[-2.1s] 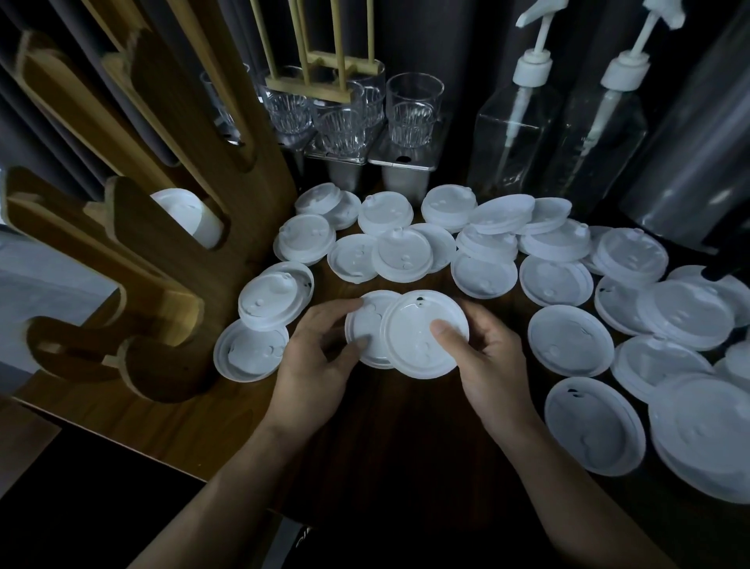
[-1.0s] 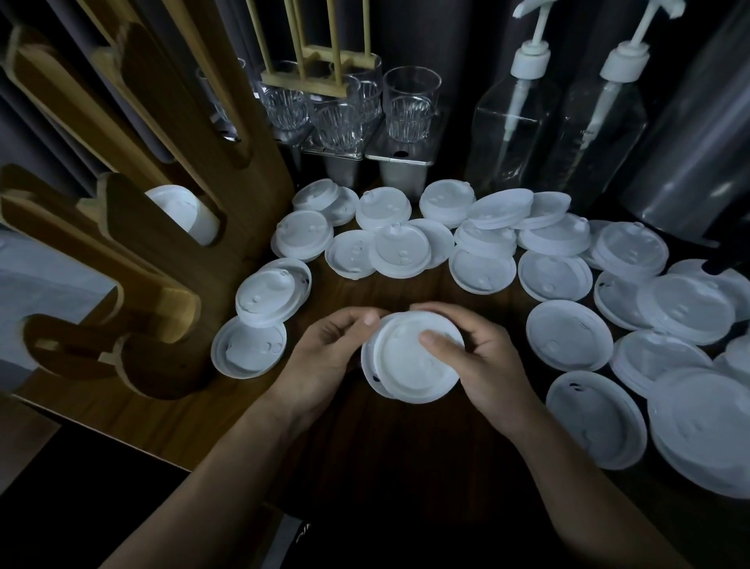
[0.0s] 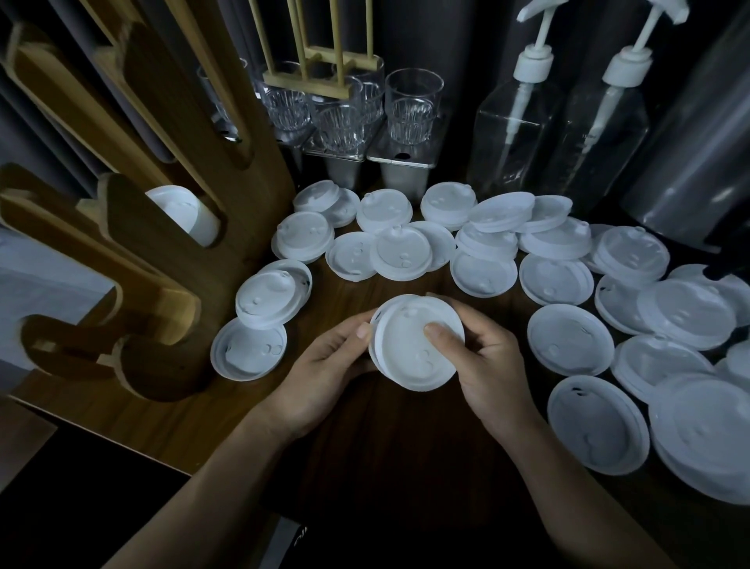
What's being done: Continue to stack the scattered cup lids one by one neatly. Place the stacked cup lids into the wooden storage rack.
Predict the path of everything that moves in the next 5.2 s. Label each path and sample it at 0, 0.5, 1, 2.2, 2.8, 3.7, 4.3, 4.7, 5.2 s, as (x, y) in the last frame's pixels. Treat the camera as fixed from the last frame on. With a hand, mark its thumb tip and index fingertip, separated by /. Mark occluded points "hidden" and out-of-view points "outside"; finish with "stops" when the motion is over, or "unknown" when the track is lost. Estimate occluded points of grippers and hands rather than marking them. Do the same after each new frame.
white cup lid: (421, 344) (407, 353) (411, 335) (49, 141) (18, 105) (146, 203) (141, 203) stops
left hand: (369, 322)/(397, 308) (369, 312)/(408, 327) (377, 319)/(391, 301) outside/(19, 76) outside/(1, 76) (97, 185)/(133, 198) (113, 188)/(136, 198) (107, 186)/(131, 198) (45, 141)/(77, 157)
right hand: (430, 327)/(428, 301) (418, 337)/(413, 307) (425, 322)/(424, 297) (156, 151)/(171, 124) (100, 111)/(87, 103) (191, 203)/(201, 215) (180, 186)/(177, 195) (188, 197)/(187, 200) (167, 166)/(166, 169)

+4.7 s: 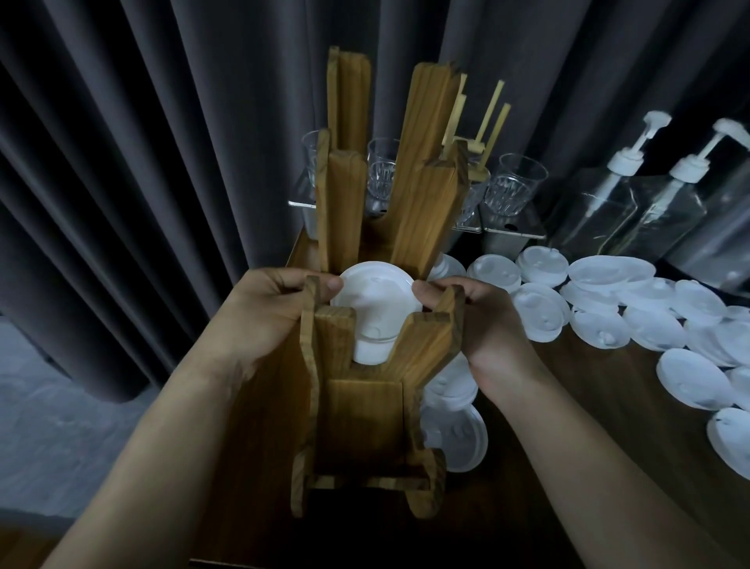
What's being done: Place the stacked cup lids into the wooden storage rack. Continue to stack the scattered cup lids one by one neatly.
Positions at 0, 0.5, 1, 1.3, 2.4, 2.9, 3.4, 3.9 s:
white cup lid: (455, 438) (455, 438) (455, 438) (455, 438) (455, 438) (483, 425) (522, 409) (521, 381)
white cup lid: (451, 384) (451, 384) (451, 384) (451, 384) (451, 384) (448, 376) (546, 372) (583, 345)
left hand: (337, 282)/(346, 292) (309, 244)/(332, 258) (473, 209)/(491, 209) (598, 288)/(597, 264) (503, 484)/(495, 446) (493, 472)/(506, 448) (505, 443)/(525, 430) (494, 408)/(526, 406)
right hand: (416, 288)/(415, 291) (441, 265)/(432, 267) (554, 244)/(544, 230) (612, 298)/(615, 281) (487, 375)/(489, 368) (473, 366)/(490, 359) (581, 370)/(559, 345) (619, 381)/(594, 366)

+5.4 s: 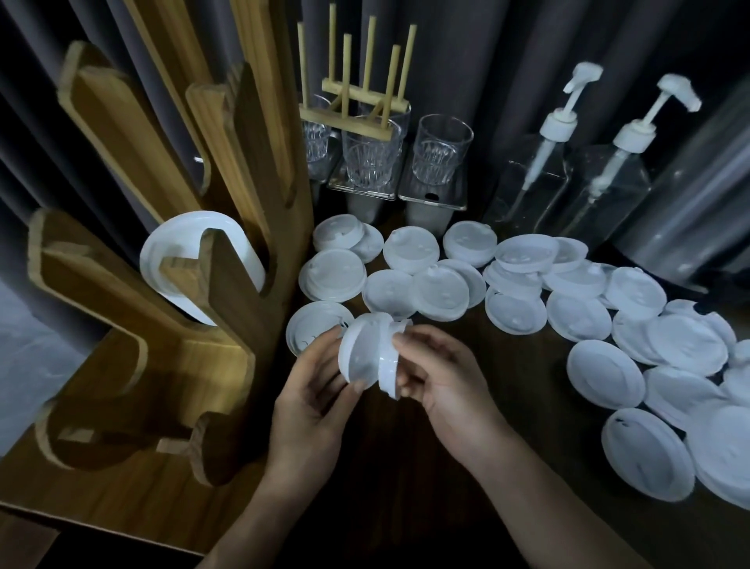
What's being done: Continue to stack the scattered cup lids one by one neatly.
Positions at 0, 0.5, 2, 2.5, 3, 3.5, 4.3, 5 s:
white cup lid: (391, 355) (375, 358) (382, 364) (386, 369) (387, 366) (370, 351) (370, 350) hidden
white cup lid: (441, 293) (441, 293) (441, 293) (441, 293) (441, 293) (437, 294) (428, 308) (367, 345)
left hand: (361, 385)/(342, 332) (370, 387)/(350, 335) (353, 366)/(361, 338) (375, 396)/(361, 342) (350, 365)/(361, 338) (332, 349)/(343, 326) (332, 352)/(339, 323) (333, 356)/(333, 320)
right hand: (392, 341)/(389, 341) (370, 338)/(354, 343) (400, 340)/(388, 328) (394, 339)/(388, 327) (401, 330)/(397, 322) (424, 327)/(444, 293) (437, 315)/(447, 302) (386, 337)/(404, 368)

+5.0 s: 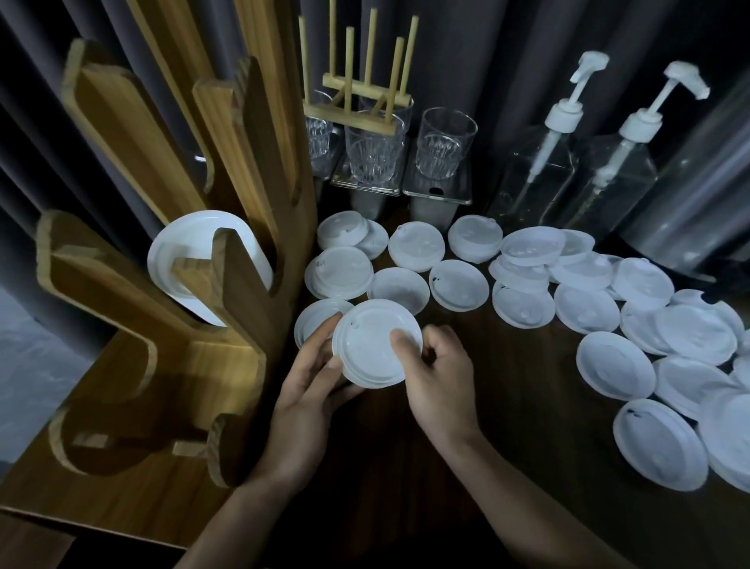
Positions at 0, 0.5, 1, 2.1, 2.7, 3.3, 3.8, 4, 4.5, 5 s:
white cup lid: (377, 341) (382, 358) (377, 352) (365, 336) hidden hidden hidden hidden hidden hidden
white cup lid: (398, 289) (398, 289) (398, 289) (425, 299) (378, 332) (372, 338) (379, 342) (376, 343) (391, 348) (413, 361)
left hand: (344, 354)/(342, 318) (355, 364)/(357, 327) (347, 356)/(352, 318) (349, 356)/(335, 308) (344, 357)/(340, 313) (343, 358)/(342, 320) (355, 353)/(346, 322) (354, 360)/(345, 323) (364, 363)/(352, 324) (369, 363)/(365, 329)
right hand: (395, 334)/(416, 364) (393, 333)/(394, 320) (420, 307)/(408, 315) (424, 332)/(432, 330) (367, 373)/(366, 355) (353, 383)/(365, 360) (371, 357)/(379, 342) (370, 360)/(377, 347) (388, 345)/(397, 337) (397, 336)/(412, 311)

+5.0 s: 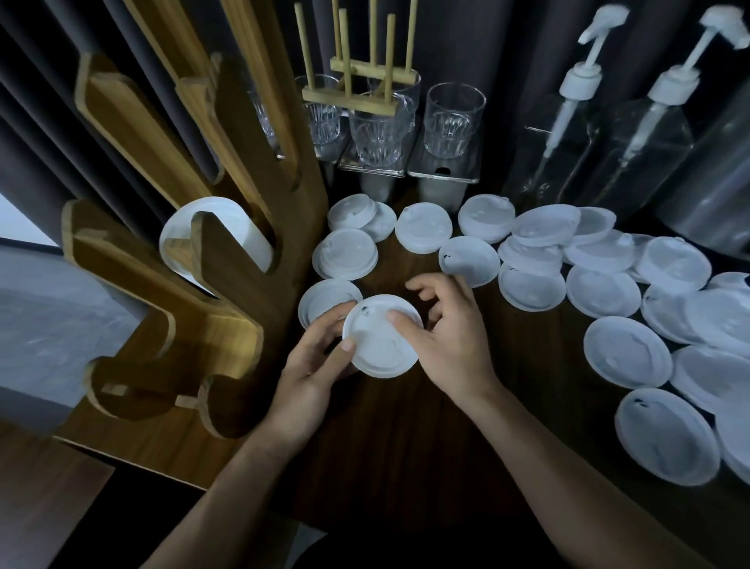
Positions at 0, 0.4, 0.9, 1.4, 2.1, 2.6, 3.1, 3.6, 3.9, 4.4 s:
white cup lid: (383, 336) (420, 328) (436, 323) (444, 316) (440, 321) (467, 316) hidden hidden hidden hidden
white cup lid: (328, 304) (328, 304) (328, 304) (352, 332) (346, 323) (404, 309) (420, 318) (423, 325) stops
left hand: (354, 338)/(356, 307) (384, 328)/(388, 297) (369, 357)/(370, 325) (384, 334)/(352, 297) (370, 315)/(350, 293) (431, 300)/(419, 280) (447, 304)/(434, 279) (448, 308)/(439, 274) (433, 304)/(445, 285) (437, 296)/(431, 277)
right hand: (387, 314)/(403, 290) (425, 308)/(420, 301) (451, 309)/(448, 292) (460, 306)/(458, 288) (457, 311)/(461, 287) (482, 292)/(476, 282) (477, 296)/(473, 294) (460, 307)/(459, 292) (460, 310)/(457, 291) (459, 308)/(454, 285)

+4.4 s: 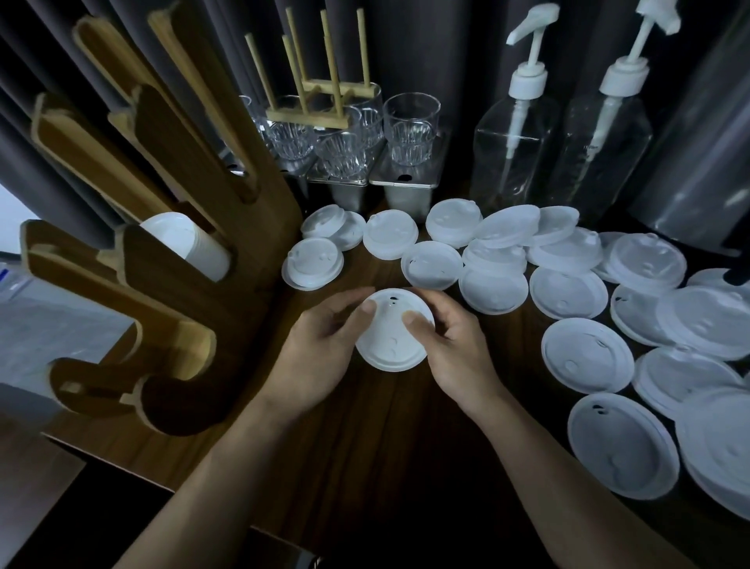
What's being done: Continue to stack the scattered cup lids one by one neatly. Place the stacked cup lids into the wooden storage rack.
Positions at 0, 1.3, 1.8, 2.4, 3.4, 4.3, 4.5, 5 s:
white cup lid: (394, 330) (46, 212) (46, 178) (110, 219) (130, 233) (140, 231) stops
left hand: (371, 298)/(375, 281) (10, 162)/(46, 157) (7, 147)/(37, 150) (76, 200)/(107, 215) (111, 217)/(117, 218) (58, 152)/(85, 157) (168, 165)/(180, 166) (457, 329)/(468, 313)
right hand: (405, 311)/(401, 288) (98, 169)/(137, 181) (76, 122)/(160, 178) (166, 212)/(171, 220) (186, 232)/(171, 226) (202, 188)/(188, 187) (272, 200)/(256, 193) (515, 325)/(521, 307)

